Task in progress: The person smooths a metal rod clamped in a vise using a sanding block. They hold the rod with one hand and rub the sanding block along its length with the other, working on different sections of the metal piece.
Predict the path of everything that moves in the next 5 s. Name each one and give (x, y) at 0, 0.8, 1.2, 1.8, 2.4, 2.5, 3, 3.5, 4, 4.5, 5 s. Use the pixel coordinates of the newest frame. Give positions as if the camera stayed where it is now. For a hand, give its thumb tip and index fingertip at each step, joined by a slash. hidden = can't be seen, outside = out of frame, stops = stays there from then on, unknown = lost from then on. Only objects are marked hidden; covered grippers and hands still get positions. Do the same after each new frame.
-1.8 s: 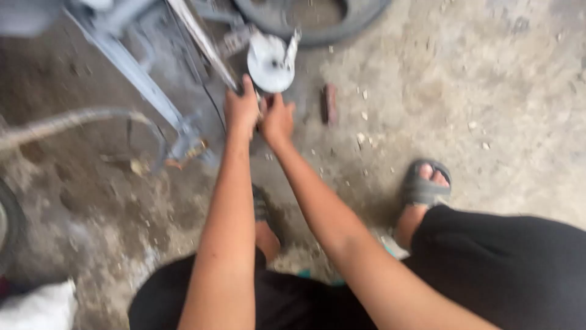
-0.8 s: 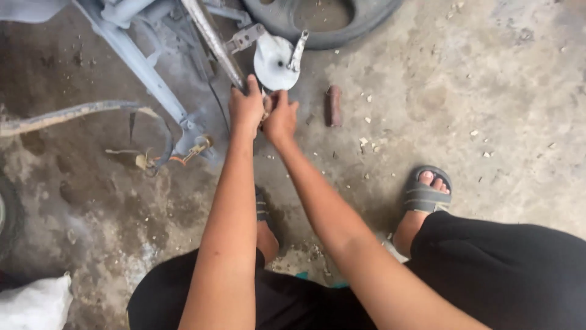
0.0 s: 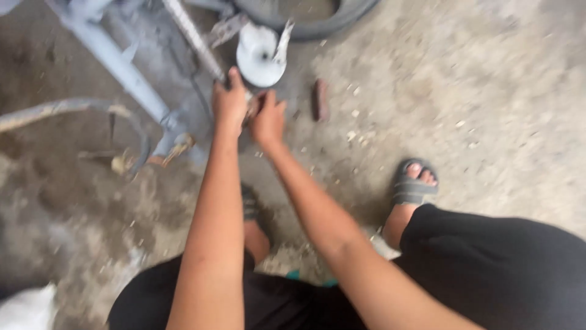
red sandpaper sheet with pale backing: (259, 99) (265, 118) (257, 123) (265, 118) (259, 101) (260, 103) (261, 110) (257, 104) (255, 106) (281, 103) (255, 134)
right hand: (256, 99)/(259, 97) (265, 103)/(267, 105) (245, 138)/(252, 108) (268, 131)/(264, 122) (255, 104)/(262, 115) (254, 107)/(259, 114) (256, 115)/(261, 127) (251, 105)/(260, 129) (249, 108)/(258, 130) (277, 112)/(282, 101) (242, 181)/(253, 120)

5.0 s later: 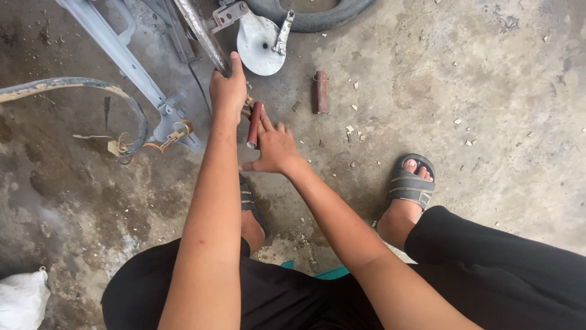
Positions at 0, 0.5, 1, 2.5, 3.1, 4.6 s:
red sandpaper sheet with pale backing: (255, 125) (257, 107) (258, 105) (259, 110) (261, 109) (258, 98)
right hand: (240, 171)/(253, 111) (234, 147)/(254, 101) (236, 152)/(259, 96) (245, 152)/(252, 108) (238, 153)/(250, 106) (245, 143)/(250, 129)

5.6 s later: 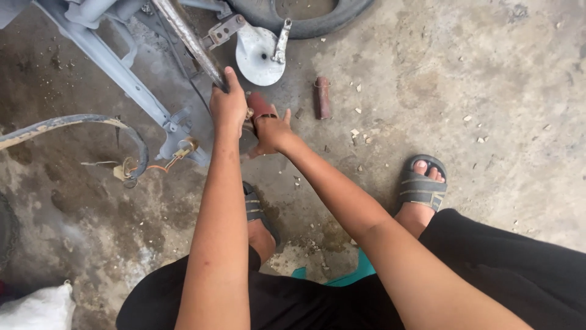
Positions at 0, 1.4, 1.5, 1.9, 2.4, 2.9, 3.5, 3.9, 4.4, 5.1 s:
red sandpaper sheet with pale backing: (261, 108) (263, 121) (264, 116) (262, 114) (264, 114) (262, 107) (260, 109) (270, 118) (260, 114) (263, 114)
left hand: (229, 68)/(222, 87) (224, 67)/(228, 80) (229, 70)/(229, 84) (223, 56)/(223, 70) (227, 65)/(231, 76) (230, 67)/(229, 82) (227, 65)/(216, 78) (222, 68)/(220, 81) (224, 69)/(224, 82) (231, 61)/(216, 74)
right hand: (247, 161)/(260, 130) (243, 168)/(263, 146) (243, 161)/(261, 143) (242, 164)/(257, 116) (241, 169)/(265, 149) (245, 156)/(257, 117) (239, 134)/(263, 132) (276, 122)/(269, 120) (257, 126)/(262, 139) (244, 149)/(258, 141)

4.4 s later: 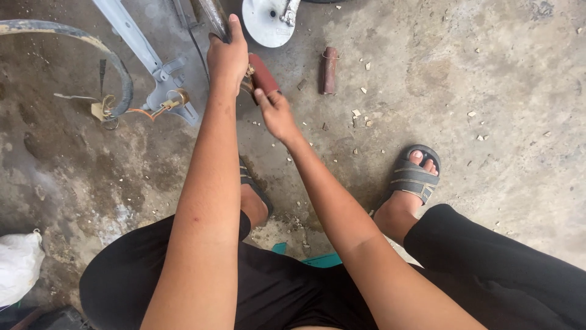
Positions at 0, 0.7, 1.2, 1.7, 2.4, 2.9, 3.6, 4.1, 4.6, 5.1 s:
left hand: (230, 16)/(227, 34) (239, 9)/(220, 25) (239, 17)/(220, 30) (244, 34)/(216, 37) (242, 29)/(215, 33) (242, 26)/(216, 33) (242, 27)/(215, 33) (241, 24)/(213, 30) (242, 25)/(227, 36) (246, 28)/(232, 39)
right hand: (258, 90)/(262, 105) (241, 112)/(256, 107) (243, 119)/(257, 91) (243, 132)/(258, 102) (240, 121)/(257, 86) (246, 123)/(262, 93) (238, 128)/(256, 94) (242, 124)/(257, 109) (265, 108)/(261, 116) (268, 88)/(261, 82)

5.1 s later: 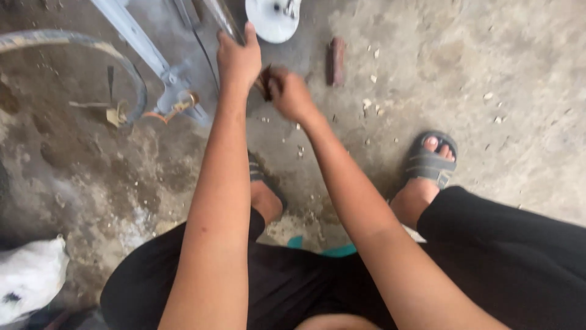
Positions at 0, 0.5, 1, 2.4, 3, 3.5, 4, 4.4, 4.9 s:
red sandpaper sheet with pale backing: (273, 79) (275, 82) (277, 79) (270, 59) (272, 75) (298, 68) (270, 81) (284, 88) (282, 76)
left hand: (248, 23)/(234, 36) (246, 22)/(228, 35) (247, 17)/(227, 29) (247, 20)/(236, 36) (246, 25)/(228, 38) (240, 19)/(228, 30) (240, 22)/(237, 35) (241, 22)/(236, 35) (246, 23)/(218, 32)
right hand: (273, 83)/(266, 77) (287, 115)/(266, 90) (290, 109)/(264, 77) (272, 88)/(254, 73) (281, 100)/(258, 86) (297, 81)/(288, 76) (264, 84)/(262, 88) (274, 103)/(262, 88) (276, 98)/(259, 77)

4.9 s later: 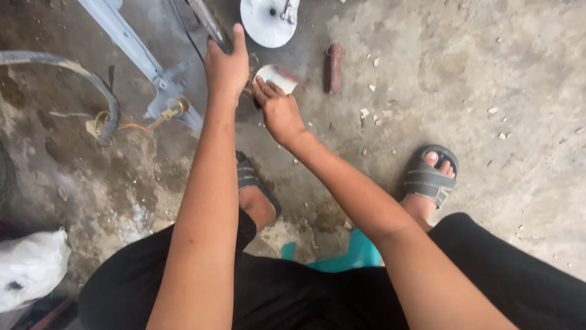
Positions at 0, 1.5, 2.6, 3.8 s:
red sandpaper sheet with pale backing: (277, 80) (287, 93) (293, 98) (289, 90)
right hand: (271, 102)/(254, 81) (259, 91)/(260, 104) (273, 111)/(261, 103) (268, 103)/(257, 92)

